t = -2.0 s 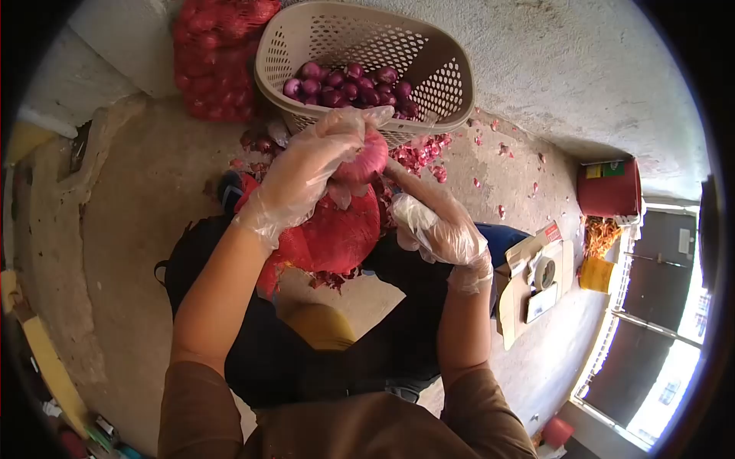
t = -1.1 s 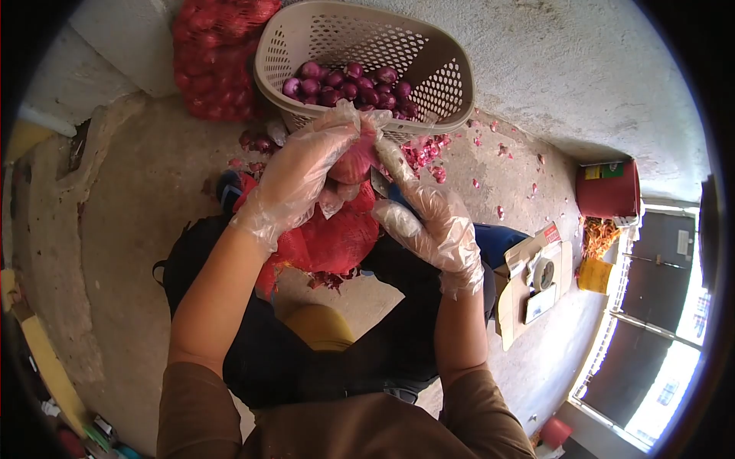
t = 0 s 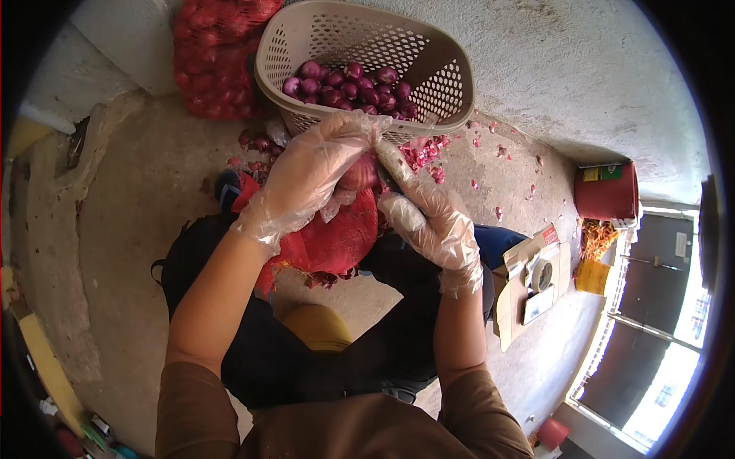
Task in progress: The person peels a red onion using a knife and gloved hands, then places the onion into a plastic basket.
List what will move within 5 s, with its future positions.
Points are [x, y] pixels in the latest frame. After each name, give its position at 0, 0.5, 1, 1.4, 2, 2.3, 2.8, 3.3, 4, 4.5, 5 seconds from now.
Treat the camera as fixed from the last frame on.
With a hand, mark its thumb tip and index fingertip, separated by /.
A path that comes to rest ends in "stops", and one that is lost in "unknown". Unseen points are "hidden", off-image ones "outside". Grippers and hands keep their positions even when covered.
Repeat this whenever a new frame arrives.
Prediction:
small blue-handled knife: [388, 181] [422, 175] [396, 182] [413, 188] [406, 179] [410, 189] [394, 182] [421, 187] [419, 193] [400, 191] [401, 189]
left hand: [360, 136]/[375, 139] [351, 134]/[374, 130] [348, 130]/[377, 136] [346, 125]/[376, 133] [349, 127]/[379, 135] [348, 129]/[375, 131] [357, 142]/[378, 137] [342, 123]/[372, 131] [348, 118]/[394, 148] [356, 123]/[396, 149] [348, 121]/[387, 142]
right hand: [384, 205]/[385, 147] [409, 188]/[418, 137] [381, 207]/[395, 137] [392, 207]/[409, 134] [395, 199]/[402, 143] [399, 203]/[416, 131] [390, 206]/[392, 147] [405, 207]/[420, 136] [399, 216]/[420, 133] [389, 219]/[395, 148] [388, 212]/[391, 145]

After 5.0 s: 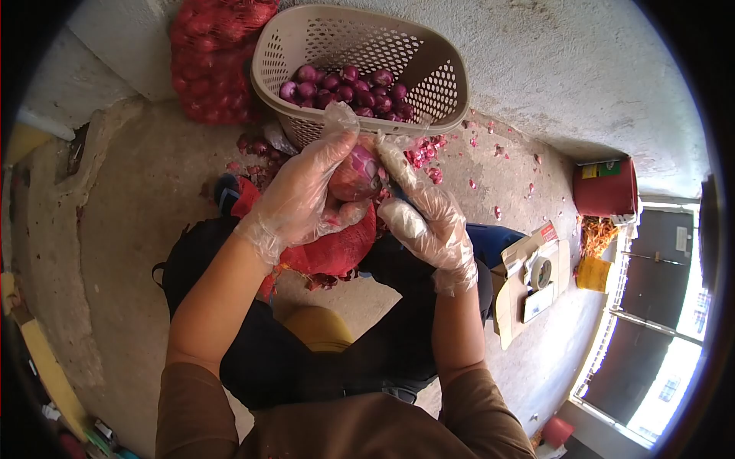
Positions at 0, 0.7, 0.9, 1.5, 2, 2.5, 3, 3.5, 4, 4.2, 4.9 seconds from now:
small blue-handled knife: [394, 188] [393, 189] [393, 189] [390, 183] [409, 188] [394, 187] [422, 172] [399, 190] [396, 191] [396, 190] [413, 193]
left hand: [340, 123]/[380, 143] [344, 130]/[381, 144] [346, 133]/[384, 147] [346, 132]/[385, 145] [349, 133]/[383, 154] [346, 135]/[380, 148] [354, 135]/[388, 154] [357, 133]/[385, 150] [355, 132]/[377, 147] [355, 133]/[380, 149] [361, 140]/[383, 158]
right hand: [381, 210]/[382, 146] [379, 215]/[390, 142] [379, 214]/[387, 143] [383, 206]/[383, 145] [396, 206]/[398, 145] [381, 210]/[385, 149] [411, 187]/[417, 130] [385, 215]/[394, 142] [382, 219]/[388, 150] [382, 215]/[388, 149] [399, 208]/[407, 139]

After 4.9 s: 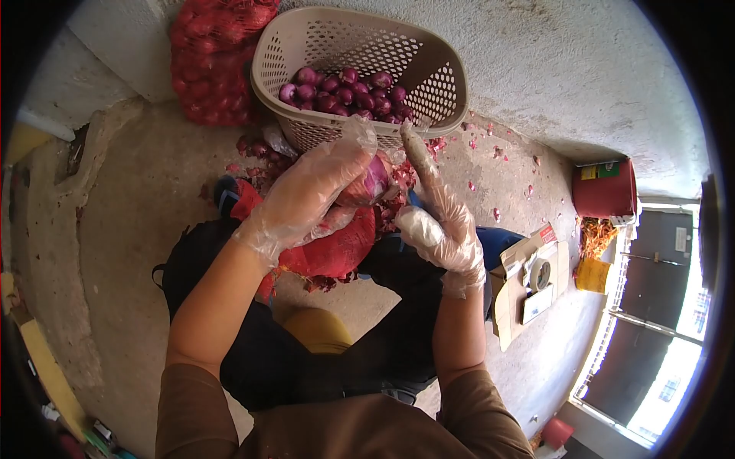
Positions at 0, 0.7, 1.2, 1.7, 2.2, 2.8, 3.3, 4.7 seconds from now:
large red onion: [365, 178] [365, 176] [365, 167] [357, 155] [361, 159] [347, 152] [362, 152] [365, 146]
small blue-handled knife: [412, 195] [427, 176] [411, 191] [406, 196] [400, 197] [385, 202] [379, 191] [403, 184]
left hand: [360, 143]/[382, 160] [357, 141]/[383, 155] [363, 146]/[379, 157] [378, 164]/[365, 147] [356, 135]/[368, 145] [298, 116]/[353, 139] [344, 139]/[362, 114] [380, 178]/[362, 120]
right hand: [398, 210]/[406, 141] [413, 195]/[416, 144] [404, 211]/[397, 150] [403, 213]/[391, 158] [399, 218]/[382, 164] [393, 228]/[377, 158] [389, 219]/[374, 158] [385, 203]/[417, 126]

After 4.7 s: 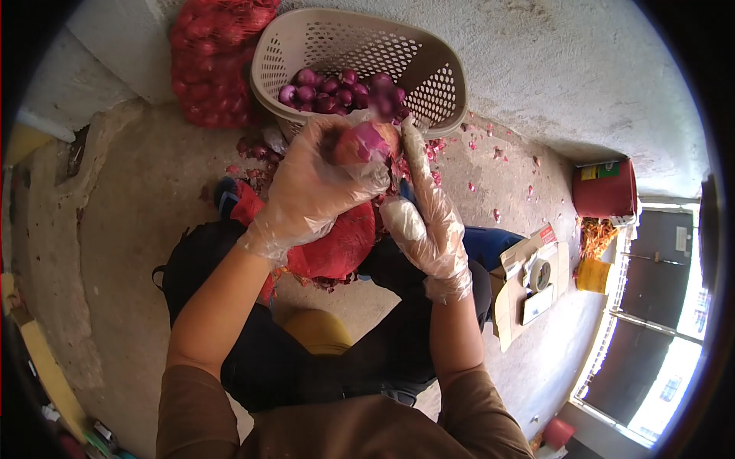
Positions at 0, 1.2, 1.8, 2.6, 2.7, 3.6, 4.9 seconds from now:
large red onion: [364, 148] [366, 151] [363, 152] [366, 155] [367, 157] [366, 159] [371, 168]
small blue-handled knife: [402, 186] [401, 183] [397, 179] [411, 187] [410, 187] [418, 183] [411, 186]
left hand: [379, 180]/[361, 122] [389, 185]/[363, 127] [385, 186]/[360, 125] [379, 187]/[362, 127] [379, 186]/[364, 128] [383, 183]/[366, 130] [389, 193]/[377, 133]
right hand: [384, 205]/[416, 128] [385, 203]/[408, 132] [395, 190]/[395, 141] [391, 205]/[418, 130] [392, 206]/[415, 131] [399, 198]/[419, 131] [391, 203]/[413, 132]

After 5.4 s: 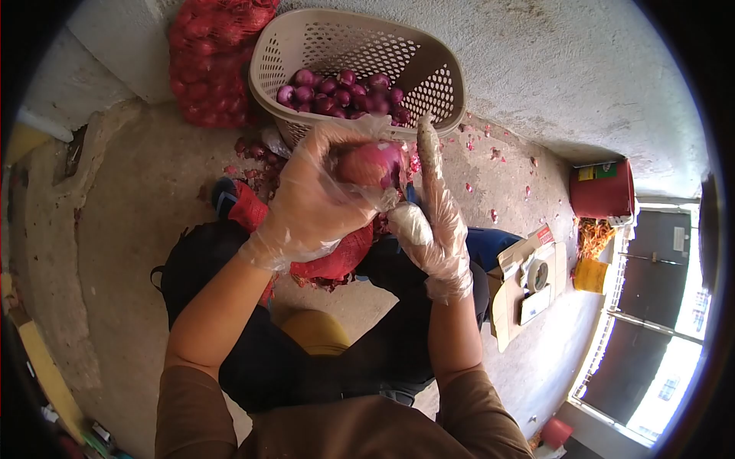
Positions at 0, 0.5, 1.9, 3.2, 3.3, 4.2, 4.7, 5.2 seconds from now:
large red onion: [371, 166] [373, 170] [367, 166] [364, 167] [363, 166] [353, 156] [374, 168] [377, 171]
small blue-handled knife: [409, 190] [412, 184] [412, 191] [414, 195] [402, 198] [392, 198] [405, 190] [415, 184]
left hand: [382, 192]/[368, 138] [390, 197]/[377, 139] [387, 199]/[378, 138] [359, 197]/[375, 138] [354, 195]/[369, 133] [340, 165]/[352, 111] [337, 167]/[381, 162] [350, 172]/[383, 163]
right hand: [393, 207]/[424, 131] [396, 195]/[413, 132] [394, 210]/[410, 138] [395, 211]/[405, 141] [388, 217]/[405, 138] [382, 218]/[391, 147] [400, 206]/[419, 130] [398, 192]/[416, 123]

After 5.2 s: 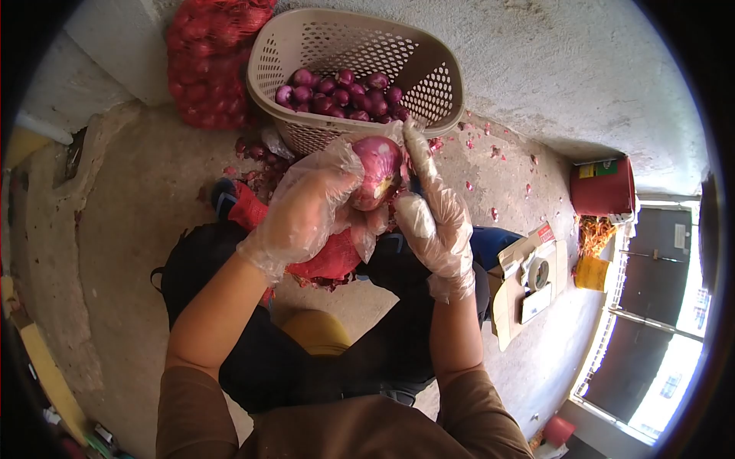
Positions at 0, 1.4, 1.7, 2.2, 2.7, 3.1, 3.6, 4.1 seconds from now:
large red onion: [373, 171] [376, 184] [369, 170] [365, 175] [371, 180] [378, 203] [361, 172] [360, 155]
small blue-handled knife: [412, 184] [410, 184] [424, 188] [404, 190] [427, 170] [408, 191] [411, 177] [391, 186]
left hand: [346, 172]/[380, 163] [357, 191]/[383, 155] [350, 169]/[374, 139] [360, 182]/[386, 147] [369, 184]/[387, 153] [388, 209]/[400, 181] [365, 171]/[377, 143] [361, 180]/[370, 117]
right hand: [395, 192]/[412, 122] [395, 205]/[409, 135] [408, 204]/[426, 129] [394, 211]/[397, 155] [409, 186]/[429, 128] [393, 208]/[432, 128] [402, 197]/[420, 132] [384, 204]/[413, 127]

